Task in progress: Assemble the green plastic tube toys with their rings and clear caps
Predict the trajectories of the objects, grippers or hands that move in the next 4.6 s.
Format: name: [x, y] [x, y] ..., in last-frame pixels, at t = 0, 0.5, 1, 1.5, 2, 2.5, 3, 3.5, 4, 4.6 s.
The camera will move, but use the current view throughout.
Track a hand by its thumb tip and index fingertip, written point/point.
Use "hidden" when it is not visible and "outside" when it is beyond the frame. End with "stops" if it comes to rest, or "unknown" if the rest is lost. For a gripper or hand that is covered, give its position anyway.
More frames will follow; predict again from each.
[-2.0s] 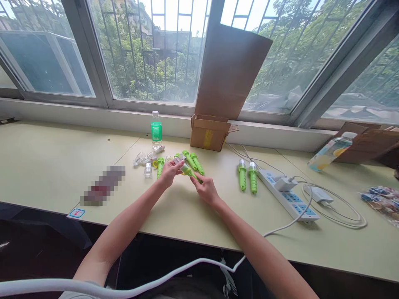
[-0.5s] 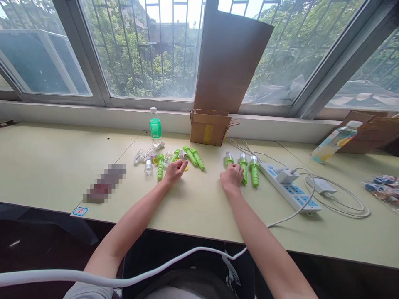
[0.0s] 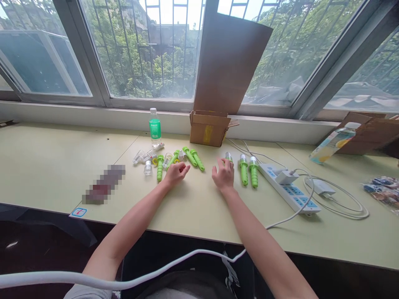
green ribbed plastic tube: [198, 160] [198, 160] [198, 160] [198, 160] [198, 160] [197, 160] [199, 160] [202, 165] [208, 167] [217, 161]
left hand: [190, 167]/[185, 174] [190, 168]/[185, 174] [187, 166]/[186, 166] [187, 167]/[186, 162] [186, 169]/[185, 159] [186, 170]/[185, 163] [186, 170]/[187, 172] [187, 170]/[187, 170] [186, 165]/[186, 164] [183, 159]/[180, 158]
right hand: [215, 167]/[217, 159] [204, 174]/[203, 168] [204, 174]/[203, 168] [204, 174]/[203, 165] [204, 174]/[201, 165] [204, 175]/[200, 166] [204, 174]/[202, 169] [206, 172]/[209, 171] [207, 173]/[210, 167] [213, 168]/[213, 165]

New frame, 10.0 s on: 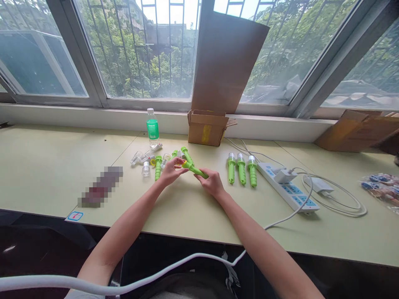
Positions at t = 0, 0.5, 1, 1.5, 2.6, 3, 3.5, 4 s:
right hand: [196, 175]/[195, 173] [195, 176]/[194, 175] [195, 175]/[195, 179] [195, 174]/[199, 184] [196, 174]/[196, 176] stops

